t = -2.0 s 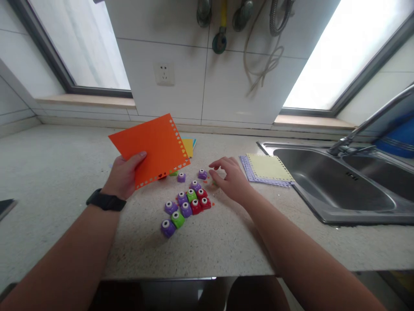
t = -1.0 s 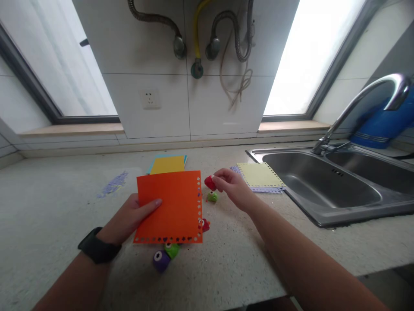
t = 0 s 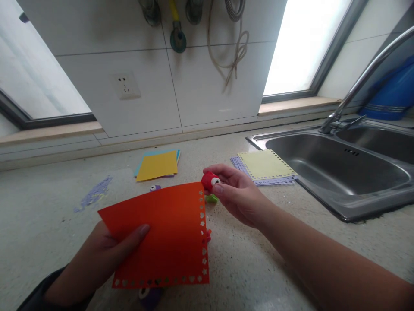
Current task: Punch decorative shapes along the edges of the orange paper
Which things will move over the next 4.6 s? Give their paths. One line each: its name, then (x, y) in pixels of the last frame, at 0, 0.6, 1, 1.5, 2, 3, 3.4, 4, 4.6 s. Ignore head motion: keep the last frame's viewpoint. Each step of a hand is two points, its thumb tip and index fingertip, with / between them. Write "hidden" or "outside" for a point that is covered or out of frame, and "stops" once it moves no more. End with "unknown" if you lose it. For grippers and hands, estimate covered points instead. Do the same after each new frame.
red craft punch: (210, 181) (208, 184) (208, 186) (204, 189) stops
right hand: (211, 188)/(207, 172) (206, 192)/(201, 177) (205, 195)/(202, 180) (202, 193)/(198, 187) (200, 190)/(199, 186) stops

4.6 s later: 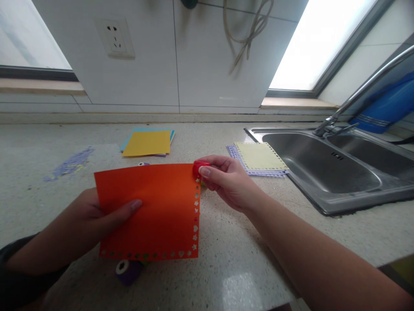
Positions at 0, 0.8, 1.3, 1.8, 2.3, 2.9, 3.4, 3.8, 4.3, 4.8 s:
orange paper sheet: (151, 211) (150, 213) (150, 213) (151, 217) (150, 217) (150, 207) (145, 195) (141, 185) (139, 181) (139, 182)
red craft punch: (201, 169) (201, 170) (201, 171) (206, 176) (205, 176) (207, 159) (204, 171) (199, 177) (193, 185) (193, 185)
left hand: (140, 202)/(146, 195) (141, 203)/(146, 195) (142, 204)/(146, 197) (143, 207)/(145, 207) (144, 204)/(151, 202) (141, 196)/(149, 188) (138, 186)/(145, 178) (132, 180)/(136, 175) stops
right hand: (197, 169)/(195, 166) (197, 169)/(196, 166) (197, 171)/(195, 167) (197, 179)/(208, 173) (197, 178)/(206, 173) (206, 156)/(205, 158) (202, 166)/(204, 170) (200, 172)/(203, 177) (196, 175)/(192, 186) (205, 169)/(196, 167)

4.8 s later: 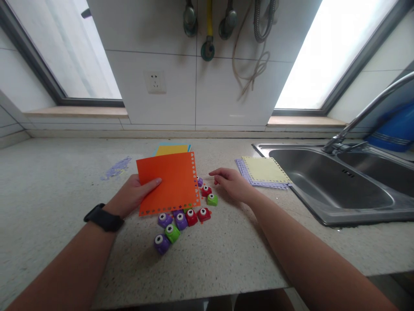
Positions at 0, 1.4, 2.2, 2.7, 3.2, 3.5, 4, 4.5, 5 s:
orange paper sheet: (168, 184) (168, 185) (167, 252) (180, 183) (188, 165) (185, 167) (180, 170) (177, 167) (153, 162)
left hand: (163, 180)/(166, 177) (164, 181)/(165, 178) (167, 221)/(177, 215) (123, 160)/(157, 189) (171, 181)/(170, 197) (176, 186)/(173, 196) (178, 190)/(172, 200) (174, 186)/(166, 206) (156, 181)/(153, 203)
right hand: (216, 178)/(209, 176) (213, 177)/(210, 176) (196, 203)/(193, 209) (206, 182)/(208, 182) (196, 188)/(196, 181) (194, 190)/(193, 181) (195, 189)/(193, 179) (202, 179)/(202, 177) (205, 183)/(205, 184)

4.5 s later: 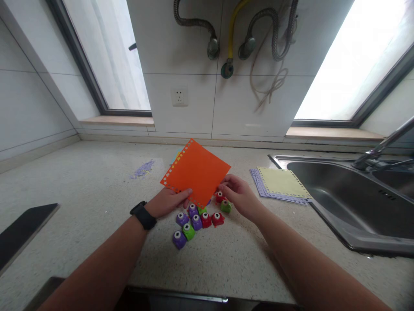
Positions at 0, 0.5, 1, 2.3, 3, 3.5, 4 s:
orange paper sheet: (195, 173) (175, 167) (166, 169) (166, 168) (166, 167) (168, 167) (163, 165)
left hand: (193, 190)/(184, 207) (177, 183)/(173, 203) (168, 183)/(166, 204) (166, 181)/(167, 200) (167, 182)/(168, 201) (168, 183)/(169, 203) (165, 180)/(170, 200)
right hand: (218, 186)/(217, 184) (220, 190)/(220, 191) (216, 200)/(215, 200) (226, 183)/(226, 192) (224, 185)/(225, 189) (209, 194)/(211, 194) (204, 195)/(210, 196)

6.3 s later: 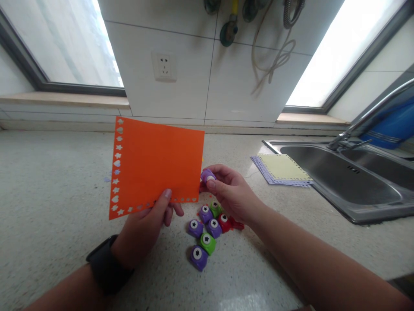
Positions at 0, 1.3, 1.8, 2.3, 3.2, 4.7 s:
purple craft punch: (208, 176) (204, 185) (199, 192) stops
right hand: (206, 183)/(206, 173) (201, 188)/(199, 179) (196, 195)/(193, 191) stops

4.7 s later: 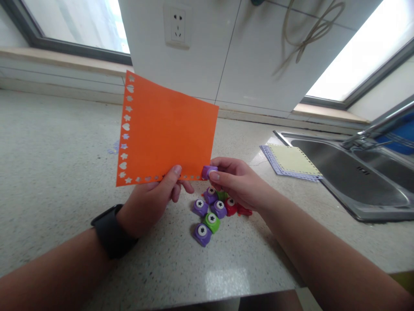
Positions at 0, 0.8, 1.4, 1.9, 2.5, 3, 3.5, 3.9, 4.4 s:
purple craft punch: (209, 173) (209, 173) (208, 174) (208, 174) (209, 175) (210, 176) (212, 177) (214, 179) (216, 183)
left hand: (179, 165)/(187, 192) (180, 166)/(187, 192) (180, 166)/(187, 191) (181, 166)/(187, 192) (182, 167)/(186, 194) (183, 169)/(176, 199) (185, 171)/(178, 198) (187, 175)/(179, 200) (188, 177)/(179, 203)
right hand: (206, 174)/(203, 171) (206, 175)/(203, 172) (206, 176)/(201, 173) (205, 176)/(201, 172) (205, 178)/(200, 176) (205, 180)/(205, 177) (205, 181)/(209, 177) (207, 186)/(213, 179) (207, 190)/(217, 181)

